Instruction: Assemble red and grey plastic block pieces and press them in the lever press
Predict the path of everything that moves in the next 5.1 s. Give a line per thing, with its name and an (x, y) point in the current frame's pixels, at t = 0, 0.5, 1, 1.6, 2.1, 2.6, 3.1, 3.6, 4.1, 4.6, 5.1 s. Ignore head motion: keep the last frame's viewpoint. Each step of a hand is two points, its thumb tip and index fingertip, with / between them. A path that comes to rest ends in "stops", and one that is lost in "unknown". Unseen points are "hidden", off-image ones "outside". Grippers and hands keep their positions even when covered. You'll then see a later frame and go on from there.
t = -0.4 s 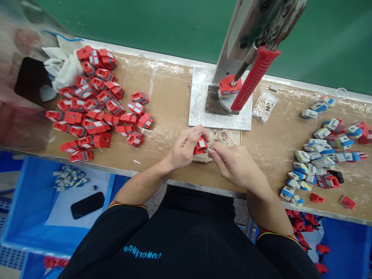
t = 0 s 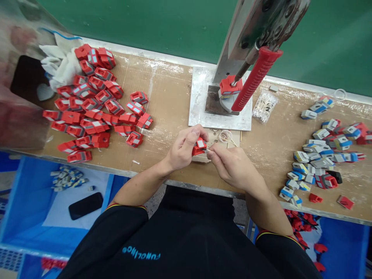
red plastic block piece: (199, 146) (200, 149) (200, 152) (200, 157) (198, 152) (199, 152) (199, 155) (198, 156) (198, 156) (197, 159) (198, 166)
white-handled cutters: (209, 152) (207, 155) (206, 158) (206, 162) (204, 158) (206, 159) (204, 161) hidden hidden hidden hidden
left hand: (202, 126)/(206, 145) (201, 128)/(206, 148) (208, 132)/(205, 153) (213, 139)/(205, 159) (203, 131)/(203, 151) (205, 133)/(204, 151) (205, 137)/(202, 155) (206, 139)/(202, 156) (205, 140)/(198, 156) (206, 143)/(196, 158) (212, 153)/(195, 164)
right hand: (207, 152)/(208, 160) (204, 155)/(207, 160) (202, 159)/(206, 167) (200, 166)/(211, 178) (201, 159)/(204, 168) (204, 160)/(205, 166) (203, 163)/(208, 165) (204, 163)/(207, 162) (204, 164)/(204, 159) (205, 167)/(203, 166) (207, 171)/(206, 173)

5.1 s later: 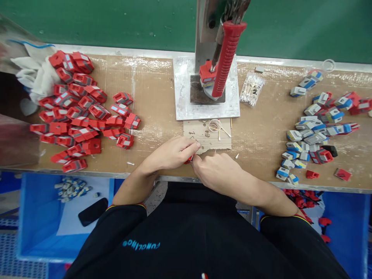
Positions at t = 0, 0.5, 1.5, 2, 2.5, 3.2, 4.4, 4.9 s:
red plastic block piece: (189, 159) (190, 165) (185, 145) (185, 147) (185, 147) (184, 150) (178, 122) (189, 121)
white-handled cutters: hidden hidden (198, 152) (197, 153) (196, 153) (194, 156) (241, 106) (241, 106)
left hand: (202, 144)/(186, 157) (205, 153)/(188, 163) (186, 120)/(192, 144) (187, 122)/(193, 146) (184, 123)/(193, 146) (194, 129)/(193, 152) (165, 118)/(184, 113) (183, 124)/(192, 106)
right hand: (200, 162)/(201, 165) (201, 166)/(199, 165) (195, 155)/(203, 160) (193, 155)/(204, 161) (193, 155)/(205, 160) (191, 158)/(200, 166) (313, 119)/(313, 115) (332, 104)/(316, 96)

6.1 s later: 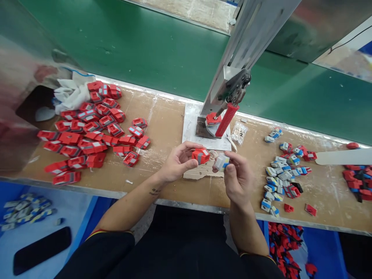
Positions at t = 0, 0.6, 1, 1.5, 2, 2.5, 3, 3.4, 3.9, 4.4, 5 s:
red plastic block piece: (201, 156) (203, 163) (202, 160) (203, 165) (207, 170) (200, 157) (199, 132) (199, 130) (201, 120) (197, 116) (205, 114)
grey block piece with blue and yellow marks: (221, 162) (212, 166) (205, 171) (202, 177) (205, 182) (200, 169) (199, 141) (198, 138) (198, 130) (198, 125) (212, 126)
red and grey block assembly: (213, 121) (213, 121) (213, 121) (213, 121) (213, 121) (213, 121) (213, 121) (213, 121) (236, 119) (247, 104) (282, 111)
red press lever handle: (226, 121) (226, 121) (226, 121) (226, 121) (226, 121) (226, 121) (303, 88) outside stops
left hand: (199, 163)/(202, 149) (205, 180)/(204, 162) (204, 192)/(203, 154) (206, 185)/(209, 157) (203, 187)/(208, 164) (200, 179)/(201, 151) (197, 146)/(201, 136) (197, 144)/(200, 133) (202, 138)/(199, 116) (206, 127)/(196, 107) (209, 124)/(206, 107)
right hand: (226, 164)/(223, 153) (209, 167)/(211, 163) (198, 175)/(210, 175) (207, 181)/(212, 163) (203, 184)/(208, 162) (214, 170)/(219, 147) unknown

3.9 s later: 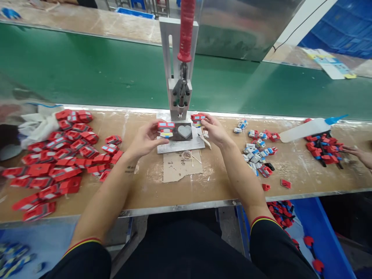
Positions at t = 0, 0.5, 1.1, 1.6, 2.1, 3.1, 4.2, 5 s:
red plastic block piece: (166, 126) (164, 124) (174, 120) (178, 122) (181, 122) (183, 122) (173, 124) (172, 121)
grey block piece with blue and yellow marks: (166, 135) (166, 131) (183, 130) (184, 131) (184, 133) (186, 133) (180, 133) (181, 133)
red and grey block assembly: (198, 119) (210, 105) (213, 106) stops
red press lever handle: (187, 27) (187, 27) (187, 27) (187, 27) (187, 27) (195, 117) (208, 32) (188, 123)
left hand: (170, 141)/(166, 123) (173, 131)/(162, 116) (179, 128)/(173, 114) (181, 130)/(179, 117) (183, 129)/(182, 117) (184, 129)/(182, 117) (175, 136)/(176, 120) (176, 130)/(173, 115)
right hand: (199, 119)/(196, 114) (212, 106)/(208, 96) (182, 136)/(182, 124) (180, 136)/(185, 128) (184, 136)/(188, 127) (178, 132)/(173, 113) (184, 45)/(196, 48) (182, 139)/(183, 127)

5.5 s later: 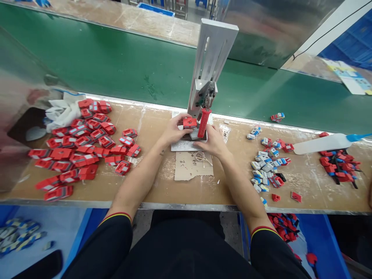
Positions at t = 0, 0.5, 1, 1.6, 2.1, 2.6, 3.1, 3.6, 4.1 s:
red plastic block piece: (189, 122) (190, 122) (190, 122) (190, 122) (192, 122) (197, 121) (198, 122) hidden hidden
red press lever handle: (203, 124) (203, 124) (203, 124) (205, 125) (243, 53) (236, 89) (212, 129) (207, 125) (204, 122)
left hand: (191, 131)/(191, 118) (192, 130)/(191, 118) (193, 130)/(191, 117) (192, 130)/(192, 118) (194, 129)/(194, 118) (198, 129)/(198, 117) (198, 129)/(199, 117) unknown
right hand: (193, 142)/(197, 127) (197, 140)/(195, 124) (195, 138)/(196, 123) (199, 135)/(209, 113) (266, 58)/(230, 49) (244, 114)/(230, 66) (208, 154)/(209, 130) (184, 128)/(182, 126) (203, 140)/(199, 141)

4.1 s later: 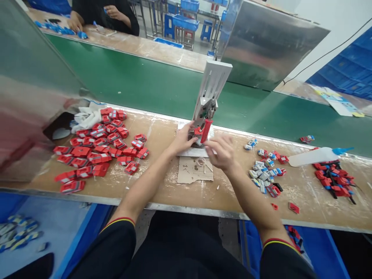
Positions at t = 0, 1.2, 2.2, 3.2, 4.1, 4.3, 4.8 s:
red plastic block piece: (143, 153) (179, 142) (188, 158) (191, 165) stops
thin wooden swab stick: hidden (200, 159) (216, 154) (195, 163) (204, 160) (199, 162) (199, 166)
right hand: (205, 144)/(202, 146) (201, 160)/(200, 162) (223, 152)/(225, 155) (201, 160)/(205, 164) (206, 159)/(208, 161) (201, 160)/(201, 163) (204, 163)/(208, 167)

